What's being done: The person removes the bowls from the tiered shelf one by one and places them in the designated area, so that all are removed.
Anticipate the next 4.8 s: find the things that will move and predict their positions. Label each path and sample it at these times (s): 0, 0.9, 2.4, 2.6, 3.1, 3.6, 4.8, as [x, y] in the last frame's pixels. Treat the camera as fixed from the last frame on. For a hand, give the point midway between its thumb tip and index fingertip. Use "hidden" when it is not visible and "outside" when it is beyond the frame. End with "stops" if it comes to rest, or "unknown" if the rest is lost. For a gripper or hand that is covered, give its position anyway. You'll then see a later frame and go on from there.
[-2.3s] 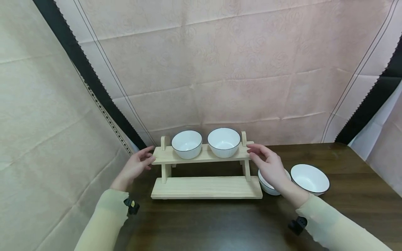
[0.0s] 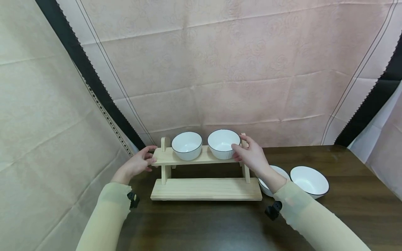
white bowl with dark rim: [224, 144] [225, 144] [229, 144] [229, 144] [232, 145] [235, 144] [245, 153]
right hand: [234, 140] [236, 142] [240, 146] [240, 146] [242, 147] [245, 146] [256, 155]

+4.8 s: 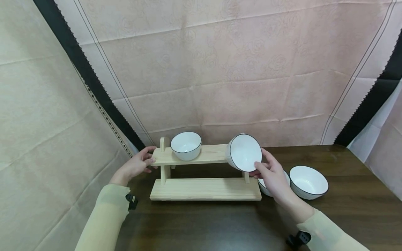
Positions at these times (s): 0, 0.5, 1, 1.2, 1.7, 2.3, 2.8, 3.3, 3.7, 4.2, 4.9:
white bowl with dark rim: [244, 153] [255, 156] [275, 165] [284, 167] [307, 167] [337, 172] [349, 176] [353, 182] [351, 184] stops
right hand: [255, 155] [266, 157] [287, 162] [297, 163] [322, 161] [344, 159] [353, 162] [357, 167] [354, 169] [354, 171] [348, 171]

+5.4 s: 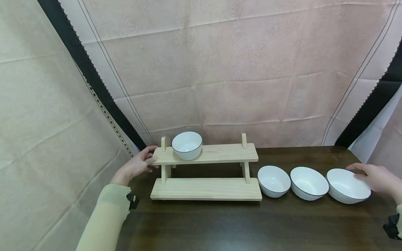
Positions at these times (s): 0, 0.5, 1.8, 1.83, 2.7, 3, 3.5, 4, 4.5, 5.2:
right hand: [349, 173] [351, 174] [337, 157] [336, 156] [284, 143] [263, 142] [223, 143] [205, 141] [198, 140] [197, 141]

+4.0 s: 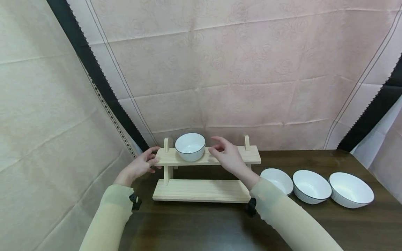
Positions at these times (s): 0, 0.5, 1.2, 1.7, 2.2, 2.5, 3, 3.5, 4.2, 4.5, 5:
white bowl with dark rim: [190, 147] [190, 147] [190, 148] [190, 147] [192, 147] [193, 147] [193, 147] [193, 147] [195, 147] [196, 146] [200, 147]
right hand: [208, 142] [201, 141] [200, 143] [202, 144] [203, 145] [204, 145] [204, 145] [205, 145] [206, 145] [207, 145] [211, 147]

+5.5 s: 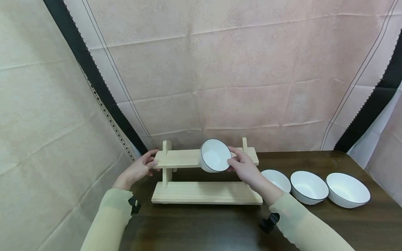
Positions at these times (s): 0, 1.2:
white bowl with dark rim: [215, 155] [283, 167]
right hand: [225, 153] [291, 160]

